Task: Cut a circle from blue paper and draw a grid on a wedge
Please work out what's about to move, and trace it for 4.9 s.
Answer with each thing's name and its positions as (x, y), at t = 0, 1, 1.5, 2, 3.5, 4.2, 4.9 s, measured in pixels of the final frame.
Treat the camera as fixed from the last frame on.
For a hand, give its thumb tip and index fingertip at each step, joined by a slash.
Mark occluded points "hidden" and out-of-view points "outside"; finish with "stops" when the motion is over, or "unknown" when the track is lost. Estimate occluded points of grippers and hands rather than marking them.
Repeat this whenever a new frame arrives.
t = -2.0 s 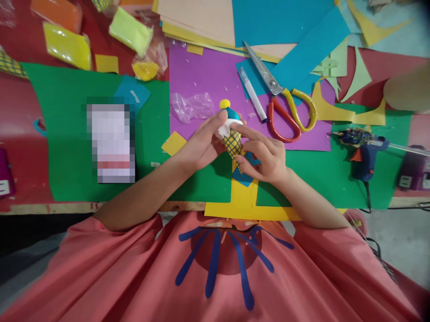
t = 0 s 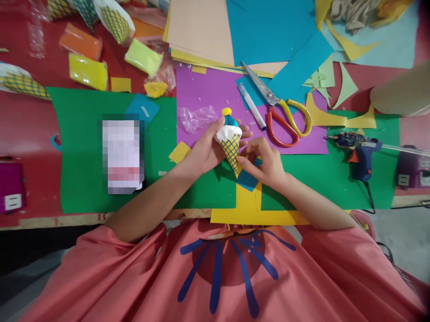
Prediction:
left hand: (224, 113)/(238, 123) (227, 121)/(238, 124) (229, 121)/(237, 123) (225, 120)/(237, 123) (230, 119)/(242, 123) (230, 118)/(238, 127) (233, 120)/(240, 130)
right hand: (236, 160)/(246, 157) (239, 164)/(241, 163) (237, 161)/(241, 162) (237, 163)/(239, 163) (240, 162)/(241, 157) (239, 162)/(242, 159) (244, 166)/(246, 165)

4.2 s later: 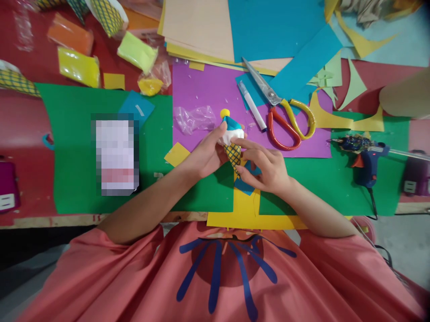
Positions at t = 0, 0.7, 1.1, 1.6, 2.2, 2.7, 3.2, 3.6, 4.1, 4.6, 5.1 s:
paper ice cream cone with blue swirl: (231, 140) (231, 140) (234, 144) (227, 142) (239, 135) (244, 138) (246, 136) (245, 132) (245, 131) (246, 137) (244, 145)
left hand: (228, 119)/(237, 128) (231, 122)/(239, 132) (233, 129)/(240, 131) (226, 136)/(234, 117) (235, 151)/(239, 115) (243, 153)/(245, 117) (242, 147)/(245, 122) (236, 135)/(240, 124) (229, 136)/(233, 115) (235, 145)/(238, 124) (240, 153)/(245, 134)
right hand: (237, 166)/(240, 164) (242, 171)/(244, 170) (243, 165)/(243, 160) (235, 156)/(233, 151) (242, 155)/(244, 130) (255, 143)/(252, 126) (257, 142)/(252, 127) (244, 149)/(246, 127) (254, 137)/(238, 134) (255, 125)/(236, 135) (255, 134)/(235, 146)

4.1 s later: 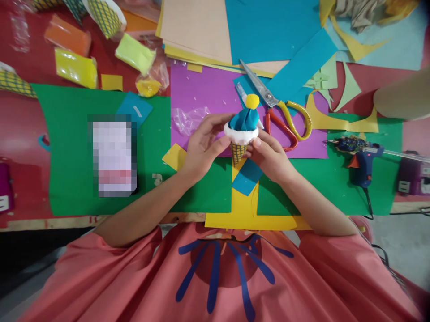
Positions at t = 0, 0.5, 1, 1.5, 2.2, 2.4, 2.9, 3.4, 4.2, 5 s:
paper ice cream cone with blue swirl: (242, 132) (243, 138) (241, 146) (238, 143) (237, 141) (236, 140) (238, 140) (233, 135) (244, 134) (248, 134)
left hand: (226, 137)/(230, 117) (232, 146)/(235, 125) (237, 153)/(242, 135) (237, 142)/(240, 130) (235, 148)/(239, 125) (239, 152)/(236, 122) (238, 148)/(238, 125) (223, 137)/(231, 118) (246, 153)/(234, 133) (251, 154)/(236, 137)
right hand: (251, 138)/(236, 136) (252, 126)/(233, 136) (252, 135)/(233, 147) (248, 129)/(227, 137) (247, 143)/(232, 145) (249, 138)/(232, 141) (250, 139)/(227, 147) (239, 148)/(227, 147) (267, 136)/(260, 112) (247, 147)/(252, 109)

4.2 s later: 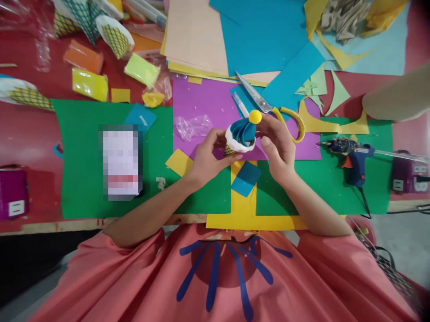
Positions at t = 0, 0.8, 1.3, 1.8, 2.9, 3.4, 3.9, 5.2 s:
paper ice cream cone with blue swirl: (241, 139) (245, 138) (244, 142) (245, 145) (249, 147) (247, 144) (246, 142) (242, 138)
left hand: (244, 156)/(232, 138) (248, 157)/(234, 142) (253, 163)/(255, 166) (253, 167)/(252, 170) (243, 166)/(245, 161) (240, 165)/(240, 161) (241, 167)/(242, 162) (238, 162)/(231, 166)
right hand: (261, 140)/(254, 118) (243, 150)/(248, 116) (246, 143)/(242, 140) unknown

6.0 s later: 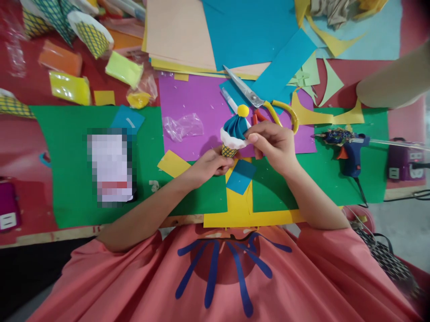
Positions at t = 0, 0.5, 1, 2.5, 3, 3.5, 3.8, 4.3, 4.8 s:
paper ice cream cone with blue swirl: (234, 136) (232, 134) (229, 132) (229, 132) (229, 132) (228, 130) (224, 127) (214, 119) (62, 92)
left hand: (233, 162)/(228, 161) (234, 160)/(235, 159) (232, 158)/(235, 156) (233, 160)/(237, 158) (233, 159)/(236, 158) (238, 155)/(237, 154) (238, 149)/(236, 151) (227, 141)/(224, 142) (108, 129)/(106, 127)
right hand: (249, 135)/(243, 140) (254, 138)/(239, 137) (250, 145)/(235, 132) (250, 145)/(233, 128) (248, 147)/(233, 128) (247, 142)/(234, 122) (245, 127)/(244, 130) (249, 139)/(253, 147) (239, 139)/(240, 149)

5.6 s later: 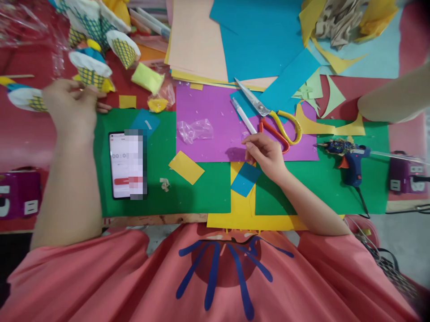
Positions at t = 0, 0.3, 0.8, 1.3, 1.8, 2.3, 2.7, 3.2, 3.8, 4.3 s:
paper ice cream cone with blue swirl: (91, 66) (101, 72) (112, 79) stops
scissors with red and yellow handles: (267, 114) (267, 114) (267, 114) (268, 114) (278, 119) (289, 117) stops
large blue paper sheet: (261, 38) (261, 38) (261, 38) (260, 32) (261, 37) (258, 36) (226, 38) (242, 133) (240, 157) (241, 160)
small blue paper rectangle: (225, 14) (225, 14) (225, 14) (225, 14) (225, 22) (221, 22) (172, 41) (178, 70) stops
crumpled clear plastic wrapper: (196, 131) (196, 131) (196, 131) (196, 131) (196, 131) (196, 131) (196, 131) (196, 131) (196, 131) (180, 133)
left hand: (95, 89)/(88, 86) (99, 96)/(98, 93) (117, 105)/(91, 75) (235, 89)/(237, 63) (234, 85)/(237, 67) (232, 69)/(228, 65) (197, 47)/(192, 48) (197, 161)/(202, 163) (203, 152)/(210, 136) (177, 136)/(185, 129)
right hand: (246, 143)/(243, 145) (244, 143)/(245, 149) (254, 138)/(248, 139) (260, 144)/(263, 120) (272, 145)/(274, 127) (275, 142)/(281, 127) (269, 143)/(279, 126) unknown

